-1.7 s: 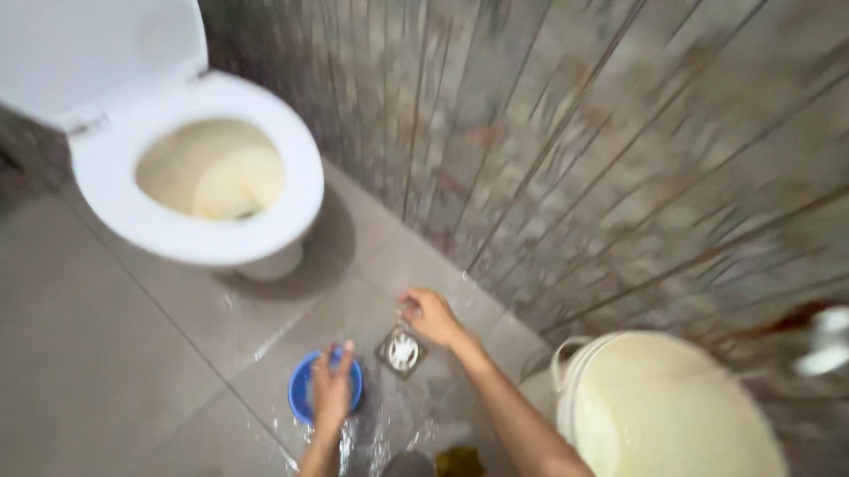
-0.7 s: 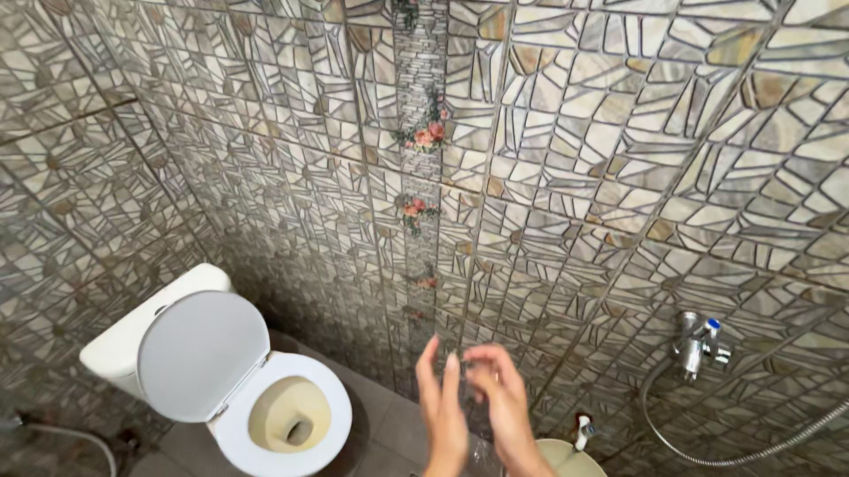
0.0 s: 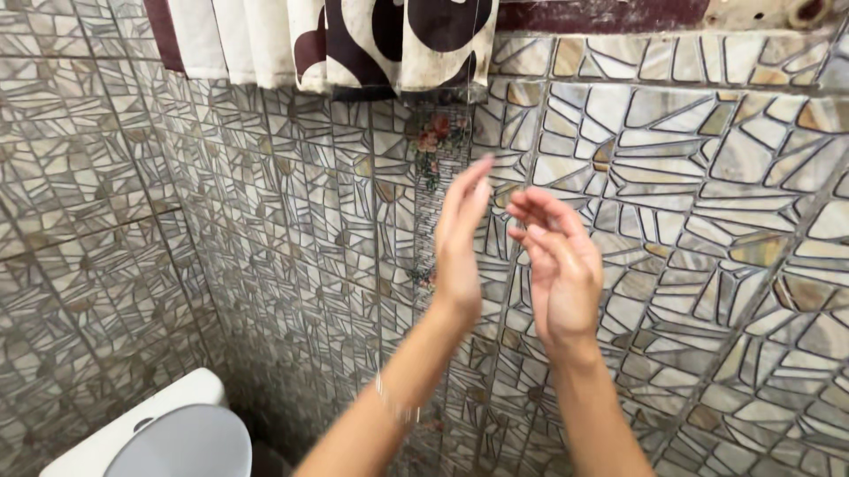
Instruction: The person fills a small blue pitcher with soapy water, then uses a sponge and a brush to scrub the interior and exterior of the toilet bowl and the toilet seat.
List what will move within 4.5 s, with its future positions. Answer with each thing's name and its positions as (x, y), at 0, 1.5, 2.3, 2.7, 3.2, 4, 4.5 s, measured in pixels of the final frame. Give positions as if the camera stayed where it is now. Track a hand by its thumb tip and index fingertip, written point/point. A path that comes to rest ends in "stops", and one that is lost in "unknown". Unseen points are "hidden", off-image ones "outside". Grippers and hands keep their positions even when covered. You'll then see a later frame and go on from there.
white toilet seat: outside outside outside outside outside outside (334, 449)
right hand: (539, 231)/(531, 194) (674, 324)/(651, 296) outside outside outside outside outside

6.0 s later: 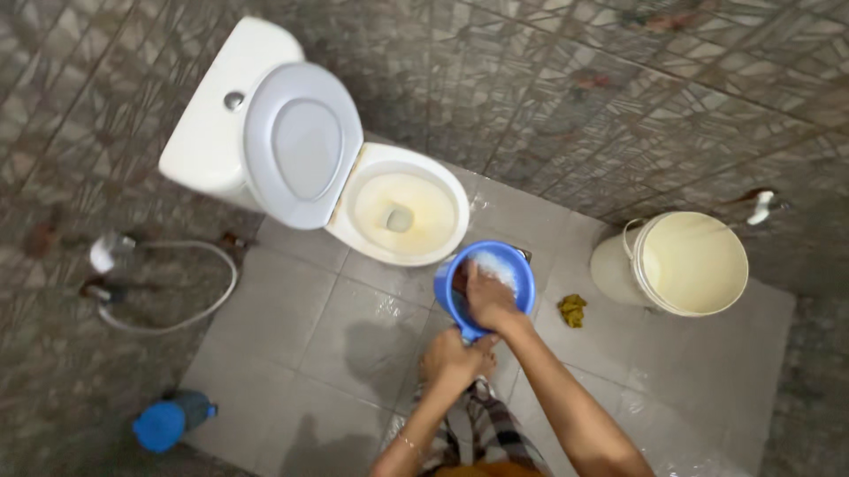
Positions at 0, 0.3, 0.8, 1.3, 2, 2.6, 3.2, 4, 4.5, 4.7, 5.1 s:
blue plastic dipper pitcher: (488, 285) (432, 266) (292, 206) (244, 183) (238, 165) (257, 166) (272, 160) (283, 201) (275, 207) (287, 237) (273, 244)
brown scrub brush with yellow bristles: (463, 278) (418, 273) (284, 160) (211, 97) (233, 69) (267, 58) (275, 64) (330, 126) (323, 146) (309, 200) (305, 216)
left hand: (502, 340)/(474, 342) (447, 318)/(430, 324) (323, 225)/(319, 238) (270, 207)/(266, 223) (257, 195)/(255, 207) (271, 202)/(267, 211) (285, 194)/(280, 200) (292, 245)/(278, 242) (285, 246)/(270, 248) (303, 273)/(283, 279) (301, 272)/(296, 275)
right hand: (471, 299)/(474, 264) (416, 283)/(419, 257) (294, 143)/(272, 154) (205, 101)/(225, 93) (235, 53)/(248, 70) (264, 43)/(275, 65) (273, 54)/(283, 72) (326, 117)/(330, 125) (326, 153)/(325, 158) (320, 170)/(323, 172) (311, 208)/(318, 208)

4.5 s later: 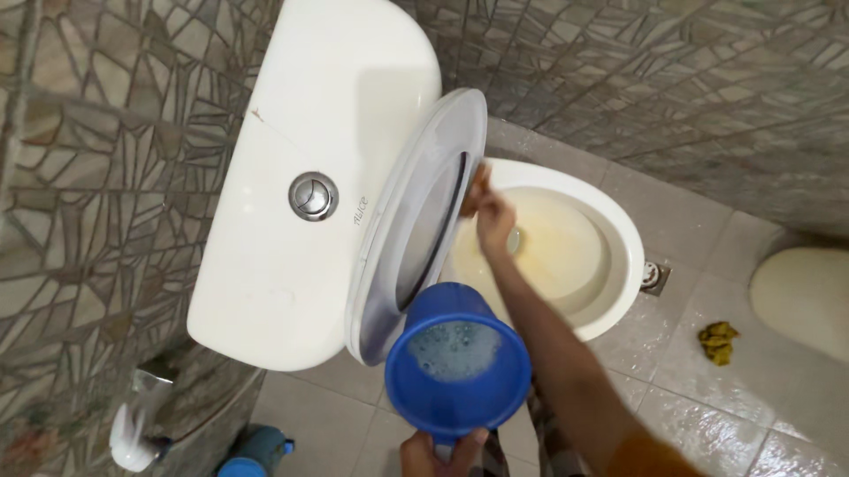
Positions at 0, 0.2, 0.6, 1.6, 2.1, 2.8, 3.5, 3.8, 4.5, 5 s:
blue plastic dipper pitcher: (456, 370) (455, 379) (445, 403) outside outside (524, 465) (551, 358) (524, 336) (498, 349) (497, 342)
brown scrub brush with yellow bristles: (475, 189) (452, 272) (441, 287) (378, 311) (400, 383) (501, 416) (646, 364) (573, 294) (562, 253) (564, 258)
left hand: (474, 433)/(443, 422) (477, 434)/(444, 432) (485, 450)/(472, 444) outside outside outside (582, 411)/(557, 402) (566, 374)/(552, 371) (540, 375)/(535, 376) (533, 378)/(527, 374)
right hand: (480, 203)/(476, 207) (469, 227)/(470, 226) (452, 280)/(457, 274) (381, 351)/(402, 306) (404, 395)/(421, 359) (503, 425)/(496, 408) (670, 352)/(617, 335) (578, 297)/(571, 288) (564, 261)/(554, 256) (570, 269)/(562, 257)

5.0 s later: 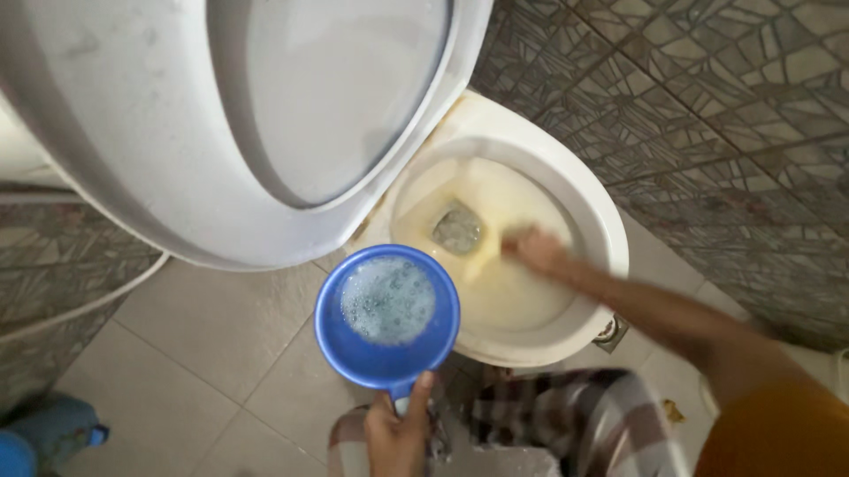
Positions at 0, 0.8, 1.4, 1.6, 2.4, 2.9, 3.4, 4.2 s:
blue plastic dipper pitcher: (387, 317) (376, 317) (370, 321) (377, 320) (384, 321) (386, 322) (398, 324) (389, 322)
brown scrub brush with yellow bristles: (513, 244) (445, 274) (443, 287) (464, 320) (519, 339) (516, 276) (495, 250) (456, 290)
left hand: (427, 382)/(420, 376) (402, 392)/(402, 414) (402, 389)/(407, 404) (404, 390)/(404, 420) (407, 393)/(409, 417) (411, 396)/(411, 419) (420, 399)/(429, 401) (410, 396)/(425, 388)
right hand: (517, 259)/(511, 242) (436, 286)/(432, 288) (431, 285)/(424, 279) (453, 304)/(447, 311) (517, 344)/(500, 332) (510, 290)/(500, 288) (507, 257)/(506, 249) (443, 291)/(441, 292)

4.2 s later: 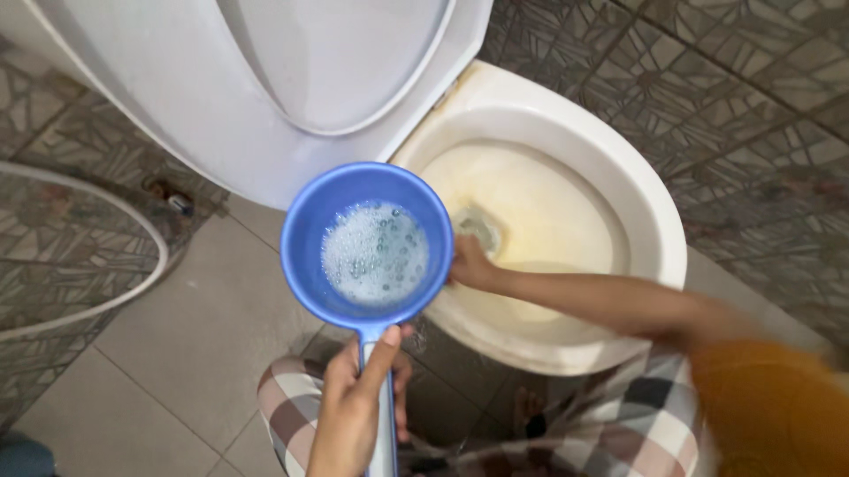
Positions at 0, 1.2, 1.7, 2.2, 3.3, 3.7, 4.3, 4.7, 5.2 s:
blue plastic dipper pitcher: (367, 246) (374, 240) (375, 250) (376, 245) (372, 246) (375, 245) (376, 244) (381, 251) (376, 263)
brown scrub brush with yellow bristles: (455, 261) (477, 285) (509, 156) (525, 192) (526, 199) (536, 229) (540, 253) (556, 283) (489, 292)
left hand: (391, 329)/(412, 333) (392, 322)/(403, 346) (397, 337)/(409, 359) (401, 333)/(410, 355) (396, 327)/(408, 345) (399, 327)/(411, 347) (400, 328)/(409, 357) (414, 331)/(414, 365) (409, 343)/(412, 378)
right hand: (440, 262)/(438, 264) (472, 278)/(473, 279) (516, 192)/(493, 179) (521, 208)/(502, 198) (524, 221)/(522, 217) (534, 244)/(525, 234) (539, 267)/(535, 266) (557, 297)/(544, 296) (487, 295)/(471, 291)

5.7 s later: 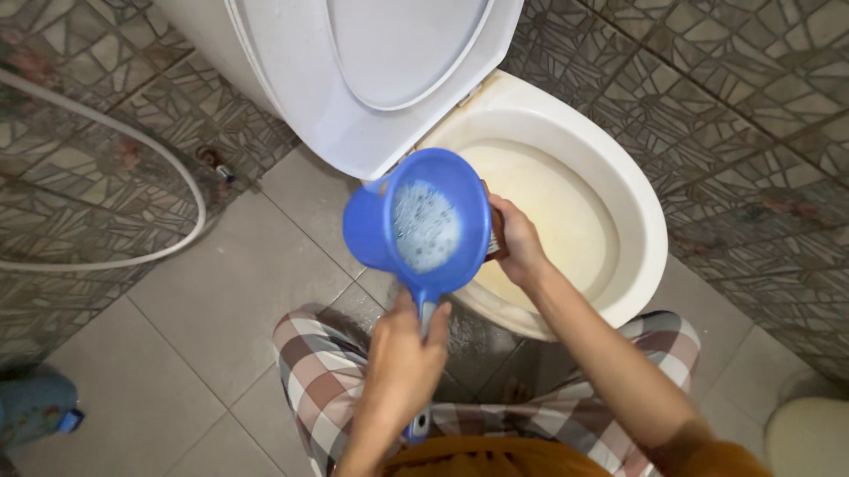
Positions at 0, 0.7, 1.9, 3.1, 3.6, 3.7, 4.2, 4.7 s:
blue plastic dipper pitcher: (424, 223) (429, 207) (326, 237) (317, 243) (294, 250) (290, 253) (298, 248) (316, 251)
brown scrub brush with yellow bristles: (494, 228) (504, 236) (407, 179) (413, 166) (395, 161) (394, 167) (402, 166) (402, 170)
left hand: (444, 305)/(430, 303) (443, 286)/(437, 306) (362, 304)/(368, 329) (345, 309)/(350, 334) (321, 321)/(329, 338) (319, 321)/(326, 341) (322, 315)/(326, 338) (339, 313)/(345, 335)
right hand: (496, 195)/(476, 201) (511, 207)/(487, 205) (409, 210)/(395, 192) (417, 138)/(432, 141) (426, 110)/(427, 120) (426, 109)/(427, 120) (443, 104)/(438, 114) (450, 101)/(447, 119)

